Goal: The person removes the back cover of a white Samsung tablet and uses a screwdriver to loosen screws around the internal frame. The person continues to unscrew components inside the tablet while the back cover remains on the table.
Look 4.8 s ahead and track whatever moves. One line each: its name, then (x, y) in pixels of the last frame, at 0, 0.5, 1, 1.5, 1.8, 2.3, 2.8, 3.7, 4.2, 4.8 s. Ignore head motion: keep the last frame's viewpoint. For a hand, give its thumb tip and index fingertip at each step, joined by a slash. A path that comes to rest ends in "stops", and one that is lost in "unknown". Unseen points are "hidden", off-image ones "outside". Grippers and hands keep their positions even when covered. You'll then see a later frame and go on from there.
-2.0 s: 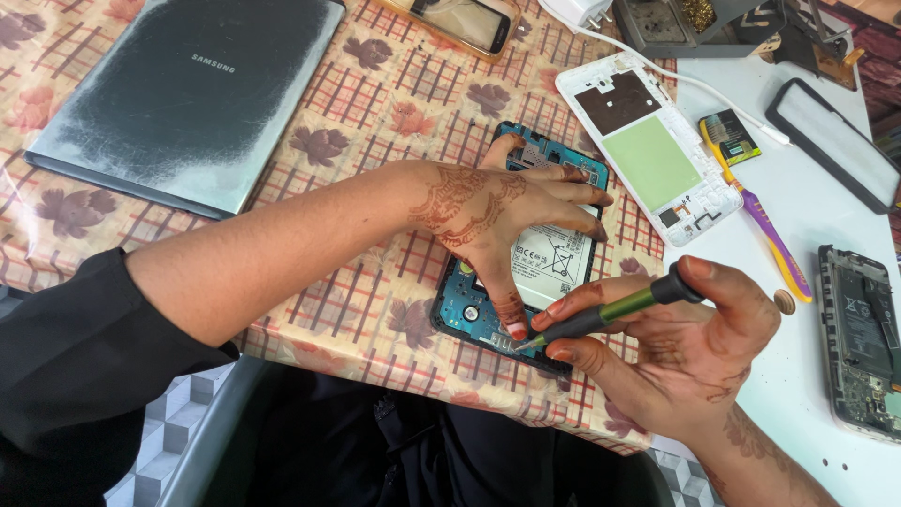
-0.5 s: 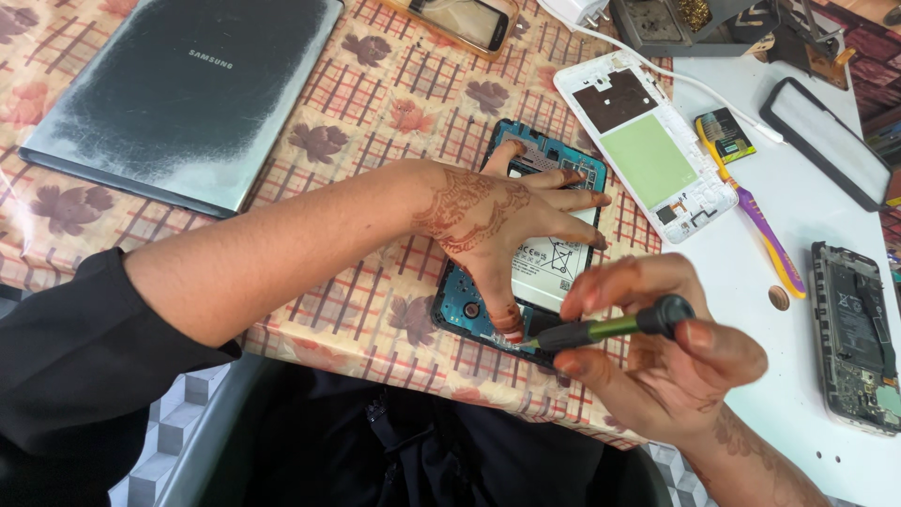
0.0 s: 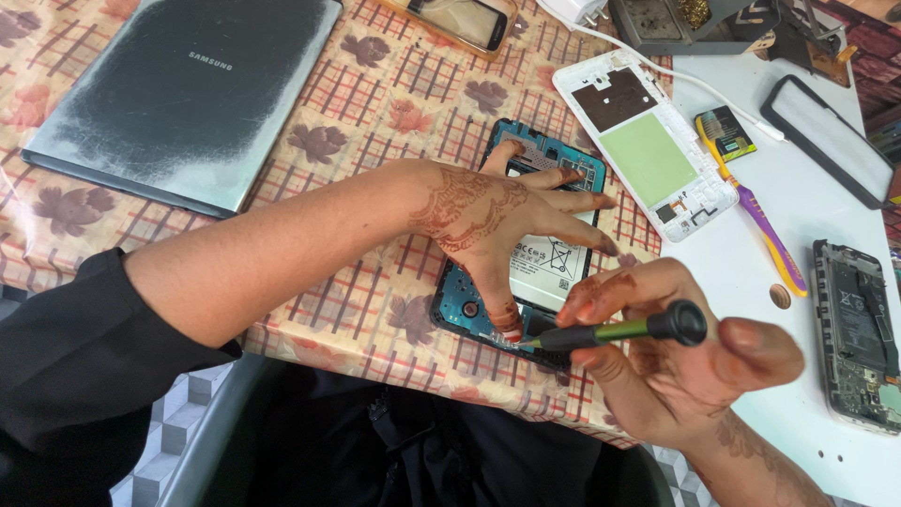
green and black precision screwdriver: (614, 332) (631, 314) (648, 308) (610, 310) (601, 308) (588, 358) (577, 352) (559, 289) (568, 282) (567, 277)
left hand: (484, 341)/(603, 254) (490, 348)/(539, 324) (495, 345)/(518, 324) (415, 121)/(439, 94) (399, 117)/(438, 73) (496, 189)/(540, 123) (490, 330)/(596, 258) (480, 314)/(596, 222) (460, 298)/(568, 198) (468, 322)/(572, 224)
right hand: (579, 340)/(678, 310) (619, 322)/(709, 298) (631, 312)/(731, 305) (597, 327)/(693, 289) (591, 327)/(677, 288) (541, 363)/(608, 340) (528, 364)/(617, 351) (551, 311)/(614, 252) (547, 320)/(624, 243) (539, 313)/(627, 237)

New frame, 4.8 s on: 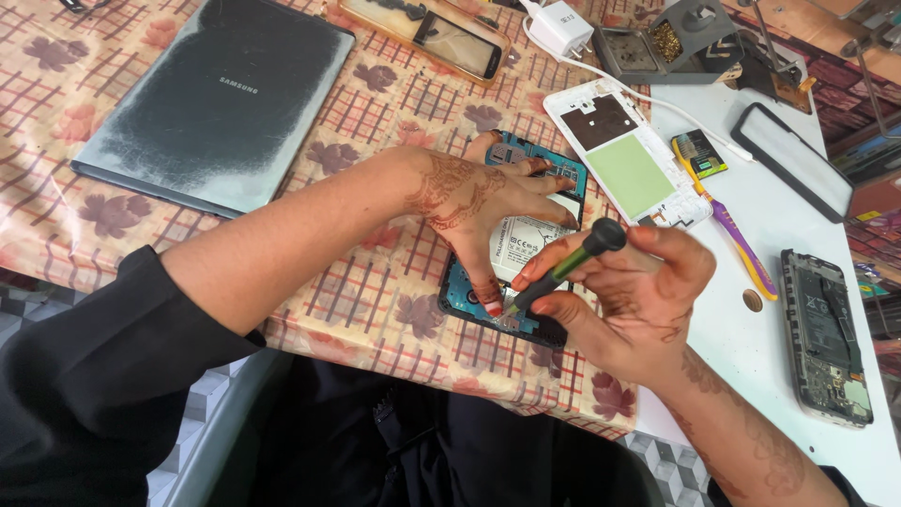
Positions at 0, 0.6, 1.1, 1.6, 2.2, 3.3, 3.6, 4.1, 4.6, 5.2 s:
green and black precision screwdriver: (563, 268) (571, 266) (588, 261) (611, 246) (611, 211) (592, 216) (578, 221) (587, 181) (576, 111) (568, 116)
left hand: (472, 318)/(568, 229) (470, 310)/(576, 237) (473, 316)/(523, 284) (486, 314)/(513, 297) (417, 126)/(432, 99) (486, 194)/(508, 130) (488, 204)/(516, 139) (485, 211)/(515, 138) (453, 218)/(511, 150) (450, 223)/(497, 159)
right hand: (539, 303)/(615, 229) (559, 293)/(624, 221) (577, 284)/(652, 217) (592, 265)/(689, 207) (591, 234)/(687, 178) (577, 240)/(663, 179) (547, 260)/(644, 193) (546, 229)/(653, 122) (524, 148)/(651, 67) (523, 161)/(637, 79)

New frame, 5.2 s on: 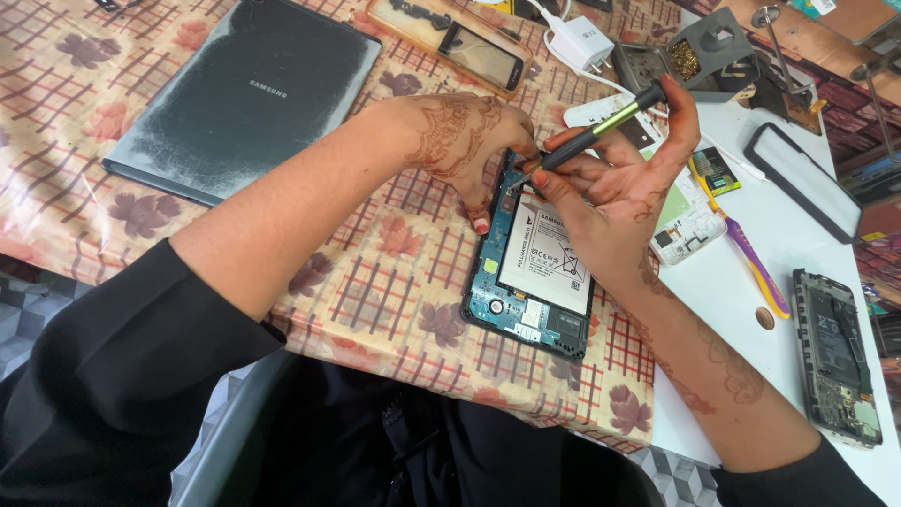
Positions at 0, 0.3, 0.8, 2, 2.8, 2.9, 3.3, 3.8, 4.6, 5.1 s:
green and black precision screwdriver: (593, 134) (591, 136) (591, 136) (599, 134) (610, 111) (612, 109) (608, 105) (603, 104) (587, 84) (596, 97)
left hand: (470, 234)/(518, 172) (471, 231)/(521, 168) (471, 231)/(524, 165) (472, 234)/(523, 169) (473, 234)/(545, 129) (476, 238)/(559, 98) (474, 231)/(551, 91) (474, 231)/(555, 90) (473, 239)/(511, 153) (475, 237)/(511, 149)
right hand: (545, 176)/(664, 101) (543, 175)/(666, 91) (543, 176)/(665, 88) (552, 170)/(672, 84) (558, 144)/(678, 86) (563, 139)/(679, 84) (563, 133)/(669, 82) (561, 135)/(661, 79) (570, 112)/(660, 28) (571, 113)/(666, 55)

